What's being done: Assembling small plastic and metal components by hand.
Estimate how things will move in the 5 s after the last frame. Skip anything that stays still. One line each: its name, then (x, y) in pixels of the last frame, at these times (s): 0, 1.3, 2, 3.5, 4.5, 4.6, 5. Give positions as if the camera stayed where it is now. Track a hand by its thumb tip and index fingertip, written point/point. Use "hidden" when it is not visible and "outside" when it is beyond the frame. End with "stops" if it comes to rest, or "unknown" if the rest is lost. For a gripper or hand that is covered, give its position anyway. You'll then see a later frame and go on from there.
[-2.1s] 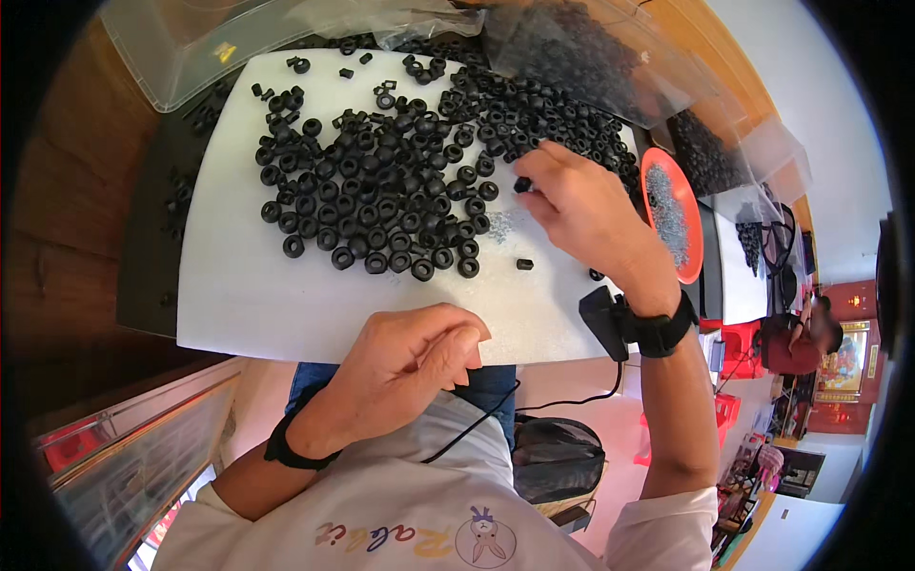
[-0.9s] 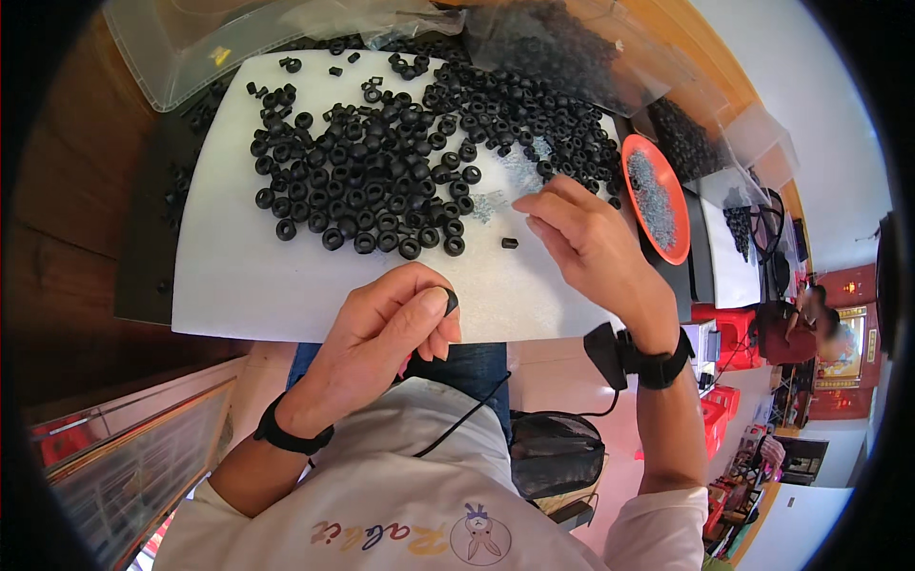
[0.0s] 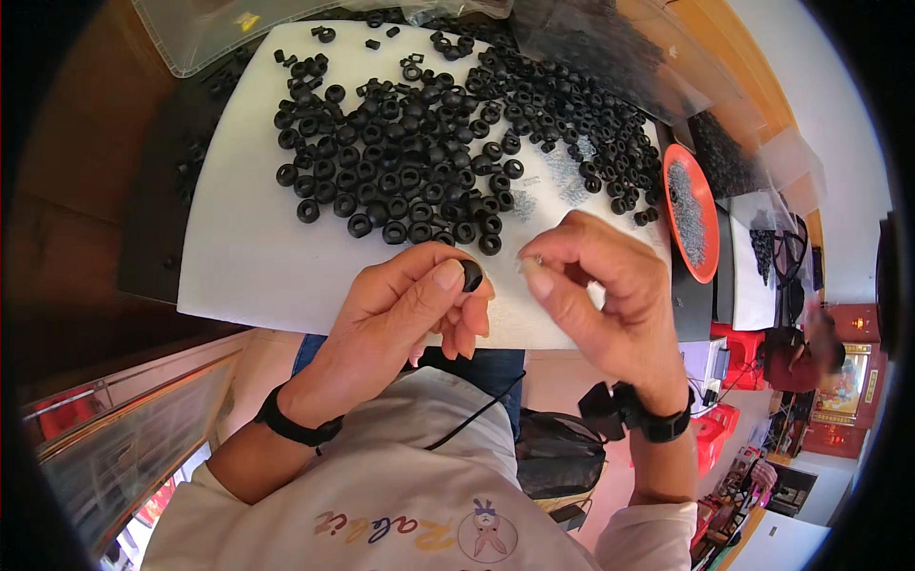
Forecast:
black plastic ball housing: (469, 276) (474, 285) (475, 304) (505, 307) (485, 276) (489, 279) (493, 284)
small black plastic plunger: hidden hidden hidden hidden (530, 241) (533, 263) (522, 294)
left hand: (445, 263)/(482, 284) (446, 263)/(481, 307) (458, 283)/(482, 315) (495, 295)/(512, 315) (466, 250)/(494, 293) (468, 253)/(493, 298) (473, 258)/(501, 294)
right hand: (539, 277)/(541, 262) (479, 308)/(482, 261) (582, 202)/(575, 184) (532, 126)/(529, 117) (547, 251)/(545, 232) (541, 283)/(539, 258) (530, 312)/(535, 288)

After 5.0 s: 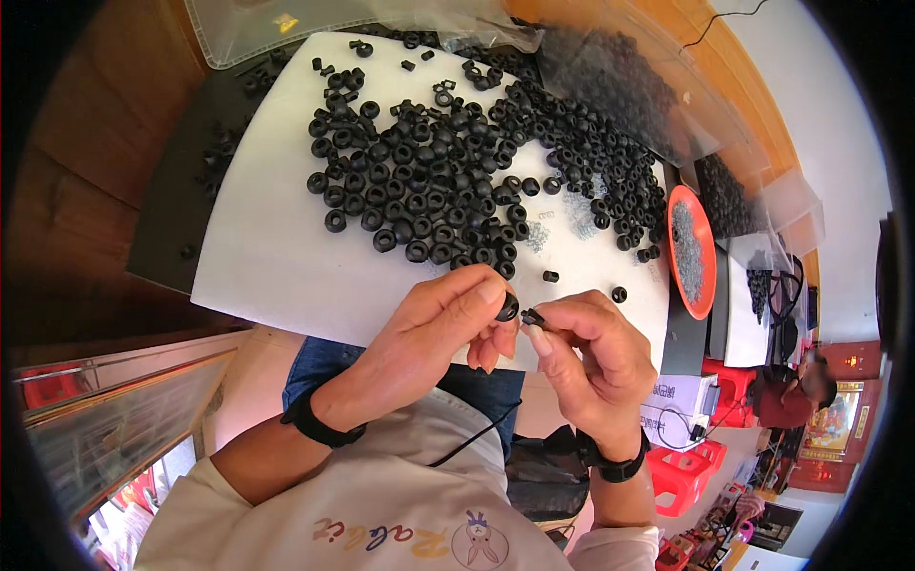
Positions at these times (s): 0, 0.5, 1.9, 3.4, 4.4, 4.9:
black plastic ball housing: (506, 305) (515, 313) (517, 323) (519, 360) (511, 335) (509, 339)
small black plastic plunger: (532, 317) (529, 324) (528, 336) (523, 373) (516, 348) (512, 350)
left hand: (490, 280)/(512, 316) (504, 292)/(517, 322) (510, 292)/(499, 343) (517, 336)/(512, 366) (499, 302)/(506, 348) (499, 305)/(505, 344)
right hand: (538, 334)/(545, 312) (538, 340)/(542, 317) (532, 351)/(543, 336) (520, 386)/(525, 313) (503, 359)/(517, 300) (502, 360)/(514, 320)

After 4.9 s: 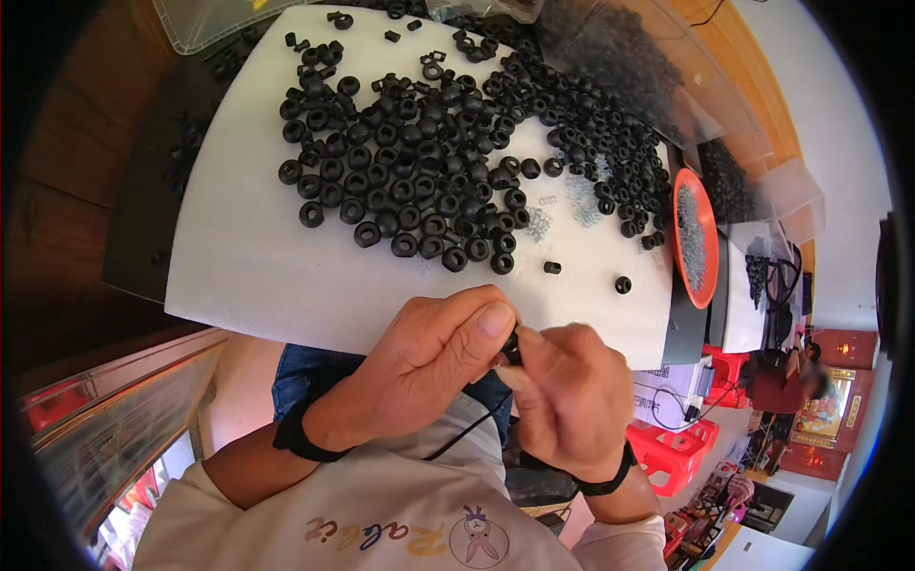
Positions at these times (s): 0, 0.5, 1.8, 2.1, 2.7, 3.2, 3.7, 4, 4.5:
black plastic ball housing: (510, 344) (510, 359) (512, 325) (507, 301) (510, 313) (512, 322) (514, 310) (510, 315) (506, 321)
small black plastic plunger: (513, 357) (509, 371) (525, 326) (523, 297) (529, 312) (529, 324) (531, 306) (527, 315) hidden
left hand: (499, 310)/(505, 347) (510, 330)/(509, 367) (497, 292)/(500, 340) (490, 275)/(509, 308) (504, 286)/(515, 319) (504, 298)/(508, 336) (506, 293)/(520, 310) (504, 298)/(519, 312) (495, 291)/(517, 322)
right hand: (502, 365)/(516, 324) (498, 389)/(501, 345) (502, 349)/(533, 310) (493, 332)/(532, 281) (526, 337)/(540, 305) (522, 343)/(534, 319) (507, 332)/(545, 292) (520, 342)/(546, 300) (537, 333)/(531, 308)

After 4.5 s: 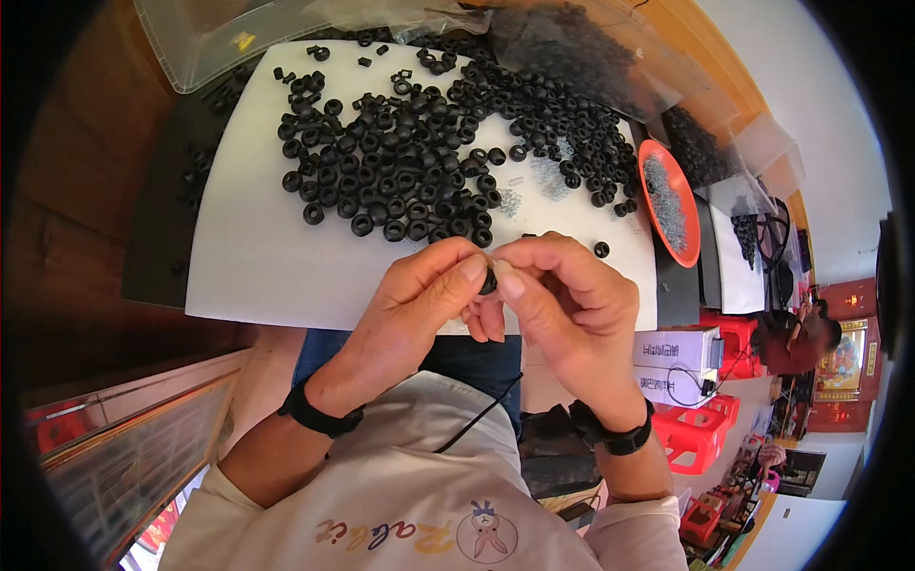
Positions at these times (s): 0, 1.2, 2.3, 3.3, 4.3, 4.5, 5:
black plastic ball housing: (486, 281) (484, 282) (489, 293) (496, 328) (481, 314) (484, 312) (509, 286)
small black plastic plunger: hidden (517, 291) (508, 302) (502, 341) hidden hidden hidden
left hand: (470, 254)/(497, 283) (467, 255)/(482, 295) (477, 265)/(492, 301) (491, 295)/(499, 337) (477, 277)/(475, 327) (474, 289)/(472, 334) (451, 256)/(485, 310)
right hand: (510, 280)/(502, 260) (528, 302)/(526, 283) (505, 320)/(519, 293) (496, 356)/(493, 281) (470, 335)/(466, 278) (469, 334)/(468, 284) (499, 320)/(510, 265)

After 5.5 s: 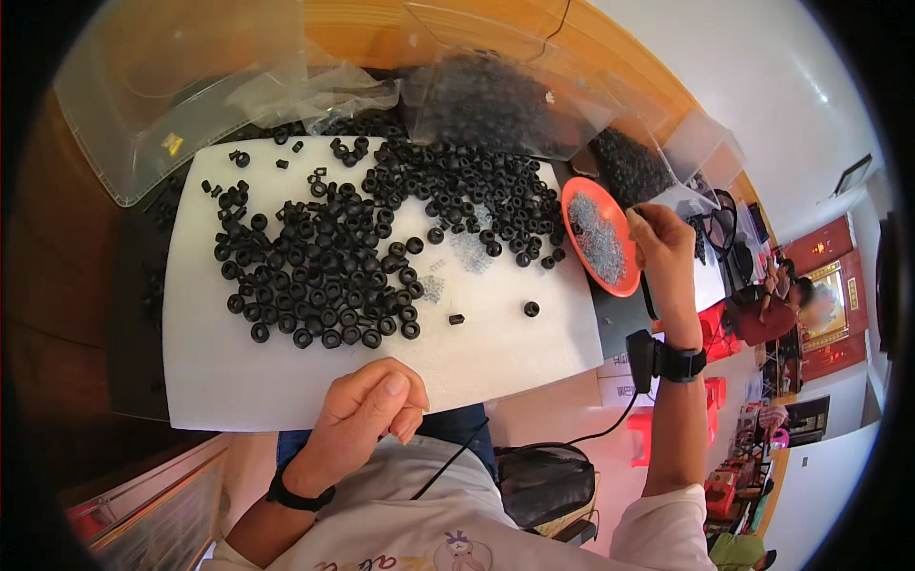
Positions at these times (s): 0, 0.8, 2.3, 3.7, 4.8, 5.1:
black plastic ball housing: (435, 236) (435, 236) (428, 235) (404, 370) (399, 362) (391, 360)
left hand: (396, 373)/(421, 403) (407, 375)/(421, 405) (411, 375)/(424, 412) (392, 365)/(421, 362) (379, 352)/(413, 352) (370, 347)/(408, 349)
right hand: (629, 216)/(627, 215) (533, 208)/(521, 194) (445, 243)/(441, 227) (467, 230)/(465, 226) (420, 351)/(414, 350) (421, 368)/(404, 349)

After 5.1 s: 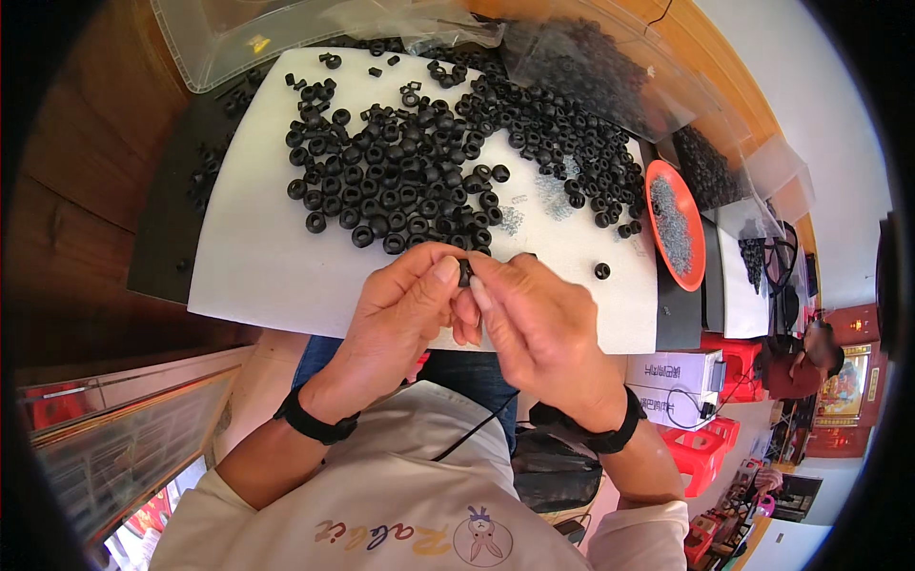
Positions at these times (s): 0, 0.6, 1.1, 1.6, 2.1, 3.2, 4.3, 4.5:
black plastic ball housing: (463, 271) (470, 289) (470, 302) (465, 300) (463, 297) (483, 311) (478, 348) (476, 355)
small black plastic plunger: (525, 252) (525, 252) (525, 252) (525, 252) (525, 255) (507, 310) (489, 356) (481, 361)
left hand: (440, 257)/(478, 271) (454, 272)/(479, 289) (454, 283)/(474, 305) (451, 282)/(474, 300) (447, 275)/(471, 299) (474, 281)/(487, 323) (478, 308)/(485, 359) (481, 305)/(491, 361)
right hand: (489, 294)/(477, 266) (541, 262)/(533, 212) (517, 176)/(508, 159) (541, 210)/(531, 195) (542, 275)/(547, 261) (519, 329)/(518, 305) (488, 373)/(498, 291) (482, 387)/(475, 297)

